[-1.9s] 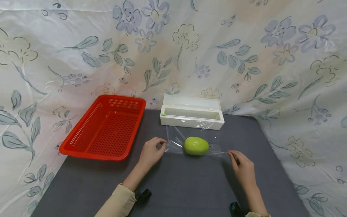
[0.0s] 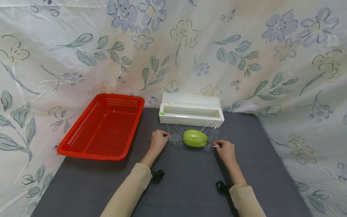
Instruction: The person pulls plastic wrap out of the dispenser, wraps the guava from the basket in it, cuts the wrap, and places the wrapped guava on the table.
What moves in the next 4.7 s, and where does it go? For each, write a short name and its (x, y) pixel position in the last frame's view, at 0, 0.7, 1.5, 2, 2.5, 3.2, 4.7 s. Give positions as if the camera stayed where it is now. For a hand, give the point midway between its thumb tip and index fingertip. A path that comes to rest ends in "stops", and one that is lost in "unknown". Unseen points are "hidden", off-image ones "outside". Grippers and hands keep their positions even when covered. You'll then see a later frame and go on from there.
green guava: (195, 139) (196, 138) (196, 140) (196, 139) (194, 137) (195, 135) (196, 128)
clear plastic wrap sheet: (194, 137) (193, 136) (193, 138) (194, 137) (193, 135) (194, 133) (195, 126)
left hand: (170, 135) (170, 136) (190, 144) (190, 143) (191, 142) (192, 135) (193, 128)
right hand: (216, 143) (216, 145) (215, 144) (222, 138) (202, 144) (204, 137) (205, 127)

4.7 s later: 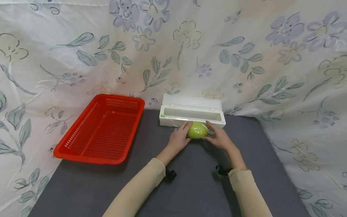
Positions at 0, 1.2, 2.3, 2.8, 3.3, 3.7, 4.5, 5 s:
green guava: (197, 130) (197, 129) (201, 117) (202, 108) (203, 100) (204, 93) (209, 81) (210, 77)
clear plastic wrap sheet: (196, 129) (196, 128) (200, 118) (201, 109) (202, 103) (203, 97) (208, 87) (209, 83)
left hand: (193, 131) (192, 128) (195, 118) (197, 109) (197, 101) (199, 94) (205, 83) (205, 79)
right hand: (206, 130) (204, 131) (210, 121) (212, 111) (213, 102) (215, 95) (220, 84) (221, 80)

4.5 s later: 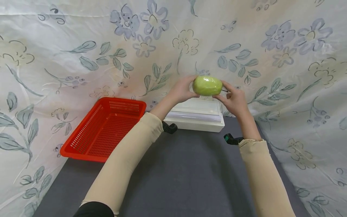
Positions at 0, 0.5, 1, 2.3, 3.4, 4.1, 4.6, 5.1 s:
green guava: (207, 86) (208, 82) (207, 99) (193, 149) (191, 145) (192, 142) (192, 139) (192, 135)
clear plastic wrap sheet: (205, 91) (206, 88) (204, 103) (192, 143) (191, 142) (191, 139) (192, 137) (192, 134)
left hand: (202, 87) (202, 83) (199, 100) (187, 149) (188, 145) (188, 141) (189, 138) (189, 134)
right hand: (217, 88) (218, 85) (217, 102) (204, 152) (203, 147) (201, 144) (200, 142) (200, 136)

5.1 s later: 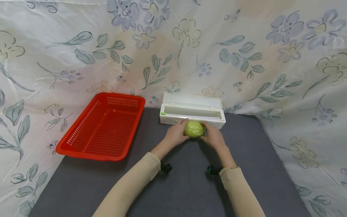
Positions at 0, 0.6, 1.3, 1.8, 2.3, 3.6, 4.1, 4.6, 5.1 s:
left hand: (190, 128) (191, 130) (190, 129) (189, 129) (188, 125) (165, 113) stops
right hand: (201, 130) (203, 130) (202, 130) (204, 130) (203, 132) (172, 117) (163, 113) (163, 114) (167, 114)

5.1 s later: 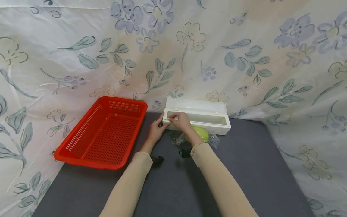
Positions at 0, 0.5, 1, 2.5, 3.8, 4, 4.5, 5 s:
small green cutter slider: (168, 119) (177, 120) (183, 120) (213, 122) (227, 126) stops
left hand: (167, 118) (167, 118) (167, 118) (168, 117) (167, 118) (164, 118) (171, 125) (172, 126)
right hand: (170, 119) (179, 120) (185, 120) (215, 123) (232, 125) (234, 125) (224, 130) (219, 131)

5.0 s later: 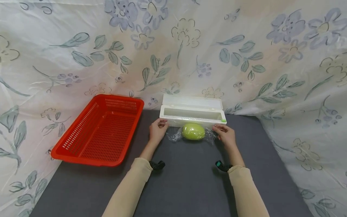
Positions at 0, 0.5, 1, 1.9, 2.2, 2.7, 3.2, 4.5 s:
left hand: (169, 122) (169, 121) (170, 120) (171, 122) (170, 123) (169, 125) (167, 127) (169, 139)
right hand: (215, 127) (214, 127) (216, 124) (219, 127) (218, 128) (220, 129) (220, 132) (217, 142)

